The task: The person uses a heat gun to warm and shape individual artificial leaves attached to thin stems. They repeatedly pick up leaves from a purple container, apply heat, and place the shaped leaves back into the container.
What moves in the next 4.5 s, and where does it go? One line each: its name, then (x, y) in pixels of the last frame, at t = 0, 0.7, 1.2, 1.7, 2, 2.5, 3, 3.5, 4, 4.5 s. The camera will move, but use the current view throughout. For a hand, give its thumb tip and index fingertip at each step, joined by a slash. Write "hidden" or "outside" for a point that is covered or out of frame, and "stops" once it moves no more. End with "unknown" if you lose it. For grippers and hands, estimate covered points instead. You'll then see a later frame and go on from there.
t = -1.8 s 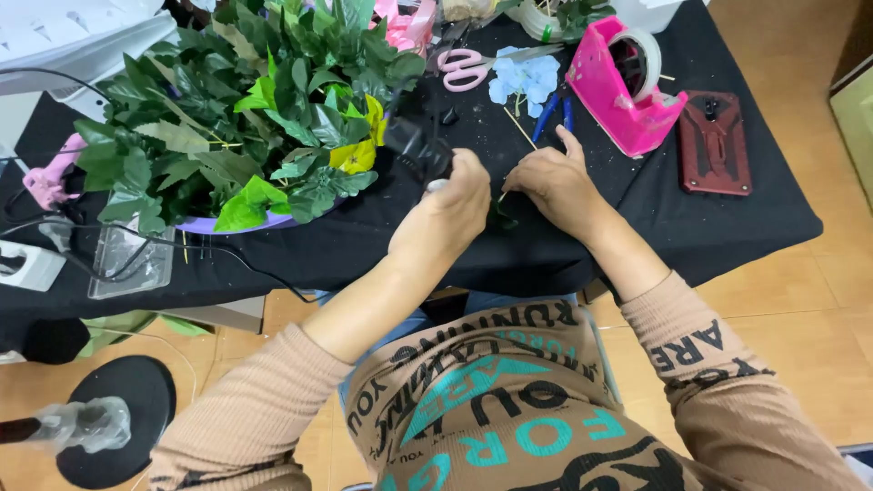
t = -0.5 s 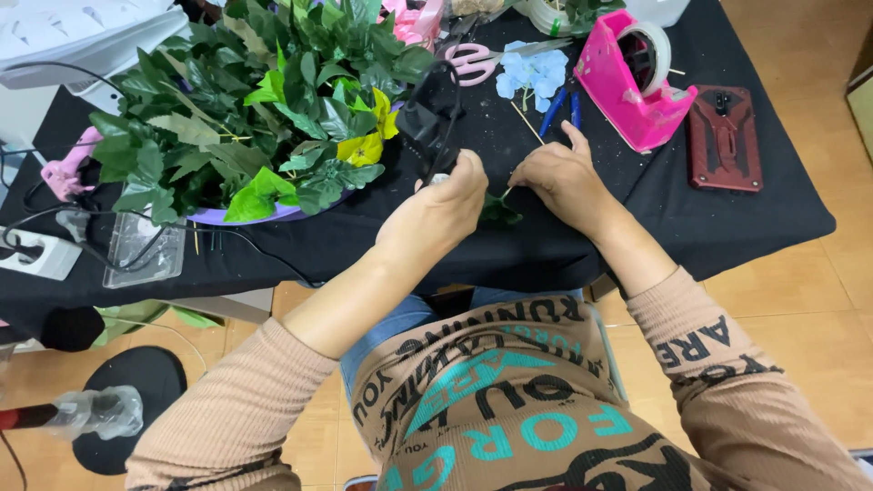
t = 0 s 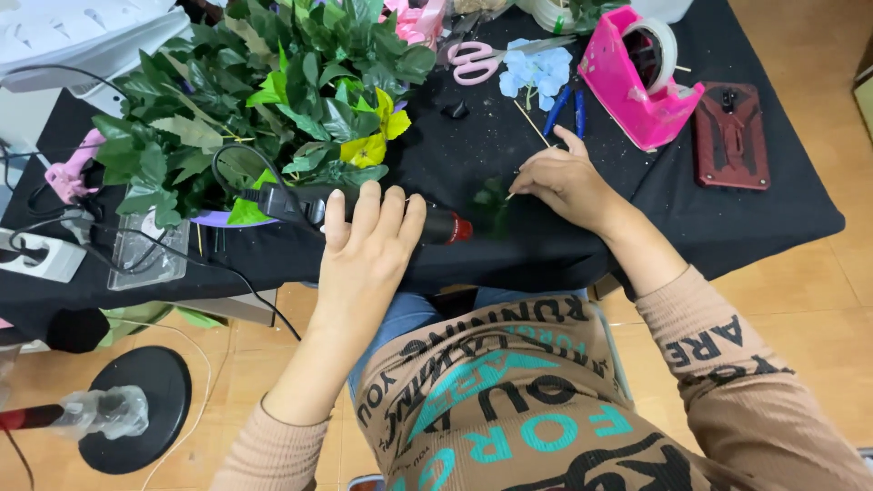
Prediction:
black heat gun with red nozzle: (368, 214) (396, 192) (431, 142) (443, 133) (433, 134) (411, 142) (355, 260) (366, 276) (366, 248) (358, 244)
small dark green leaf sprig on a stick: (492, 205) (487, 200) (496, 204) (503, 207) (499, 205) (494, 200) (485, 201) (470, 202) (479, 197) (399, 60)
left hand: (398, 211)/(412, 199) (429, 186)/(431, 188) (454, 172)/(459, 164) (465, 165)/(480, 147) (461, 173)/(467, 151) (446, 170)/(446, 152) (376, 246)/(388, 231) (358, 274)/(371, 253) (370, 265)/(362, 223) (343, 256)/(358, 223)
right hand: (517, 185)/(513, 190) (522, 178)/(517, 179) (523, 177)/(519, 180) (526, 176)/(519, 180) (525, 177)/(520, 181) (524, 177)/(518, 181) (519, 178)/(513, 179) (477, 203)/(473, 168) (491, 194)/(474, 169) (404, 64)/(376, 14)

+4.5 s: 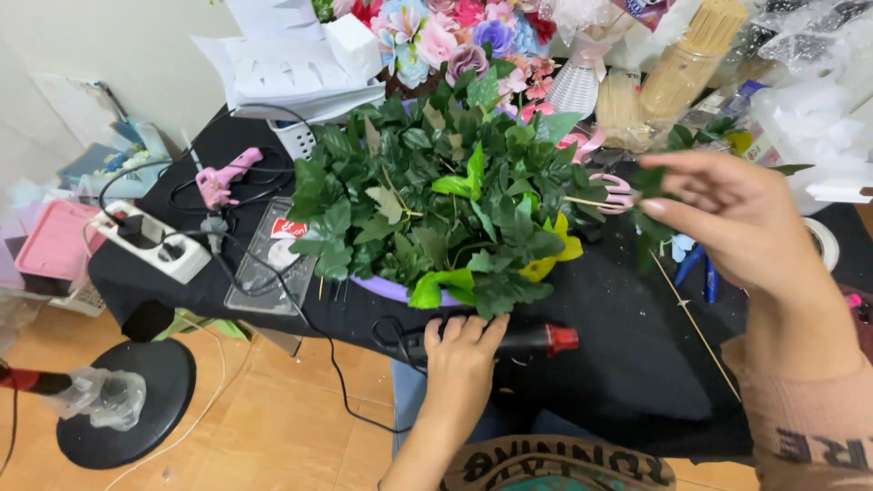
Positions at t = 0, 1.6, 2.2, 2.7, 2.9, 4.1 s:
black heat gun with red nozzle: (498, 338) hidden hidden (517, 368) (521, 394) (566, 392)
olive three-leaf sprig: (761, 174) (761, 174) (818, 146) (670, 283) (615, 318) (582, 350)
dark green rounded leaf sprig on a stick: hidden hidden hidden (694, 310) (639, 342) (701, 290)
right hand: (650, 216)/(641, 169) (801, 171)/(791, 148) (846, 141)/(840, 130) (723, 264)/(720, 245) (667, 292)/(660, 273) (684, 312)/(676, 310)

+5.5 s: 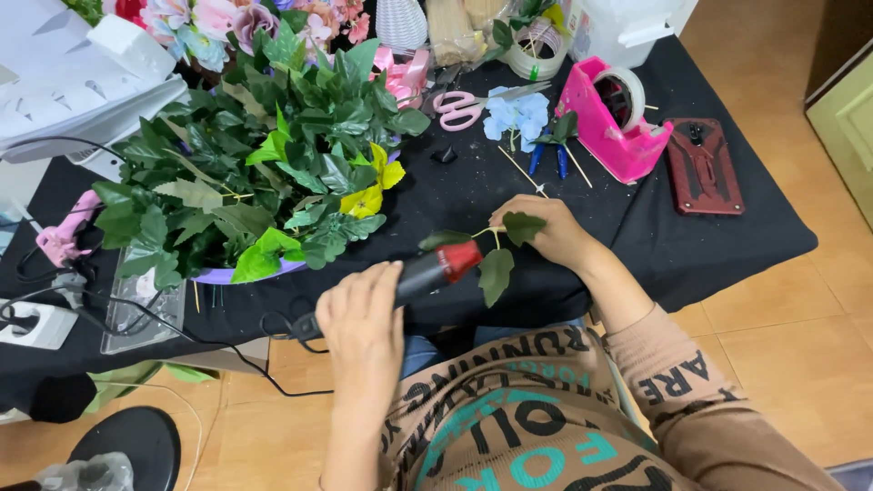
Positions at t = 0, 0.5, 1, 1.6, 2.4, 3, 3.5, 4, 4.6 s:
black heat gun with red nozzle: (400, 282) (421, 283) (403, 293) (403, 294) (390, 296) (396, 290) (375, 280) (359, 302) (385, 213)
olive three-leaf sprig: (491, 240) (500, 230) (482, 234) (492, 242) (499, 218) (498, 223) (498, 247) (477, 261) (476, 263)
left hand: (393, 304)/(396, 261) (403, 294)/(417, 266) (395, 314)/(396, 278) (393, 315)/(395, 277) (380, 318)/(377, 281) (387, 311)/(389, 275) (370, 287)/(374, 257) (370, 295)/(383, 271) (423, 237)/(421, 226)

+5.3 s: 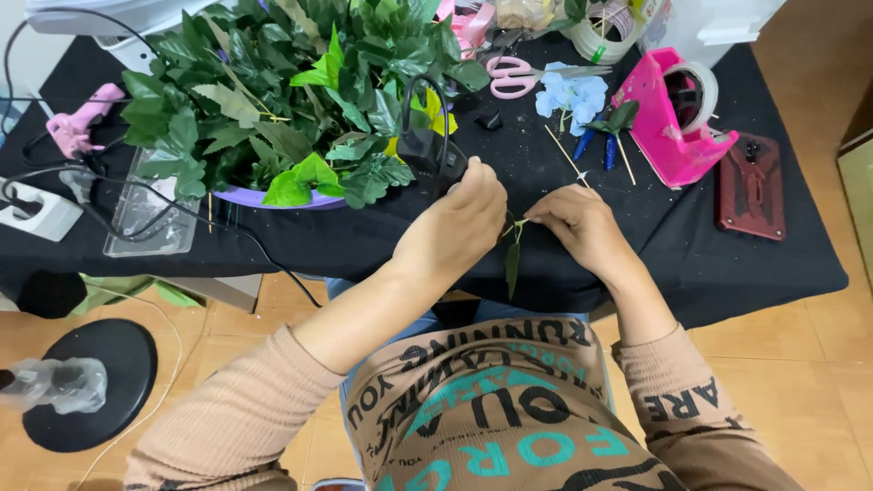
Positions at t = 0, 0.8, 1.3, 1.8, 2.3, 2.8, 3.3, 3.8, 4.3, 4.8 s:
black heat gun with red nozzle: (447, 170) (399, 187) (404, 191) (398, 200) (357, 219) (379, 226) (402, 233) (417, 247) (441, 215) (425, 199)
olive three-leaf sprig: (514, 240) (508, 240) (509, 239) (510, 238) (524, 216) (525, 215) (536, 203) (583, 150) (631, 127) (554, 153)
left hand: (481, 205)/(476, 193) (442, 209)/(444, 198) (436, 218)/(446, 205) (443, 220)/(445, 206) (402, 222)/(425, 204) (405, 230)/(425, 211) (411, 231)/(448, 206) (418, 255)/(438, 227) (408, 231)/(438, 200) (467, 237)/(449, 190)
right hand: (530, 214)/(526, 217) (531, 212)/(529, 213) (532, 214)/(529, 213) (535, 210)/(532, 211) (547, 204)/(544, 202) (545, 206)/(544, 203) (552, 196)/(553, 200) (565, 193)/(574, 182) (600, 168)/(609, 156) (533, 204)/(538, 192)

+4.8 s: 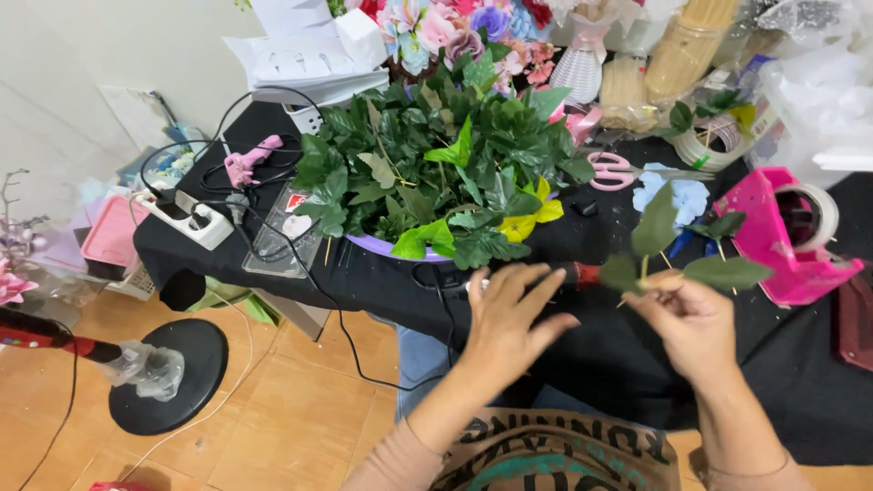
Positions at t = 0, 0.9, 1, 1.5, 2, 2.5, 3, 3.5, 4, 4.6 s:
olive three-leaf sprig: (662, 255) (524, 187) (494, 168) outside (386, 57) (399, 75) stops
dark green rounded leaf sprig on a stick: (722, 226) (722, 226) (722, 226) (722, 226) (722, 226) (722, 226) (722, 226) (722, 226) (710, 232) (704, 238)
left hand: (571, 321)/(560, 275) (500, 192)/(501, 189) (481, 158)/(484, 151) (386, 156)/(378, 141) (385, 166)/(379, 157) (375, 160)/(365, 143) (404, 264)/(399, 250) (574, 316)/(585, 301) (571, 298)/(582, 285) (538, 303)/(532, 261)
right hand: (634, 299)/(640, 289) (563, 217)/(537, 189) (520, 163)/(505, 160) (418, 20)/(447, 14) (397, 73)/(419, 65) (412, 51)/(403, 17) (725, 89)/(723, 72) (699, 219)/(694, 211) (715, 261)/(721, 250) (701, 257)/(700, 254)

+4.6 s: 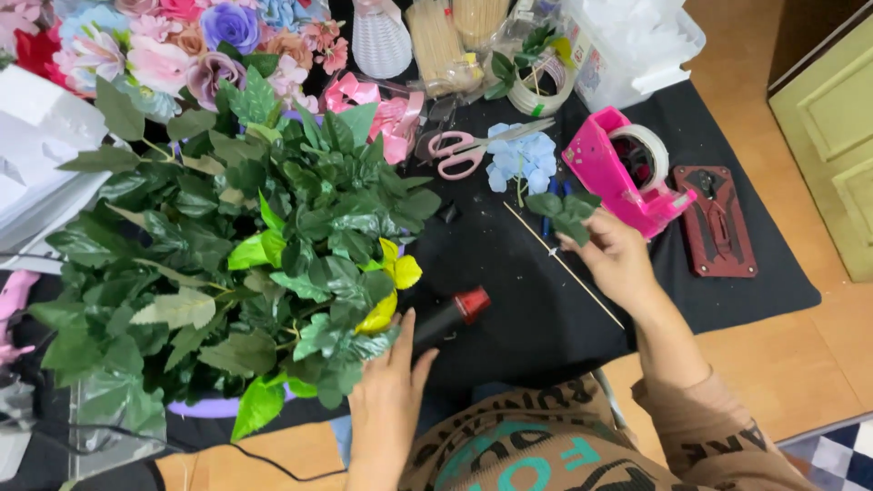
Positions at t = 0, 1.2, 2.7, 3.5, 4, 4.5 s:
black heat gun with red nozzle: (426, 329) (460, 398) (421, 417) (443, 417) (422, 428) (453, 415)
dark green rounded leaf sprig on a stick: (563, 213) (521, 296) (511, 295) (504, 283) (504, 283) (506, 269)
left hand: (433, 354)/(410, 311) (460, 407)/(453, 383) (426, 425)/(409, 406) (444, 427)/(433, 408) (425, 434)/(410, 415) (448, 425)/(446, 403)
right hand: (566, 236)/(564, 233) (522, 303)/(515, 300) (528, 299)/(518, 307) (523, 294)/(516, 295) (524, 294)/(519, 302) (525, 285)/(520, 286)

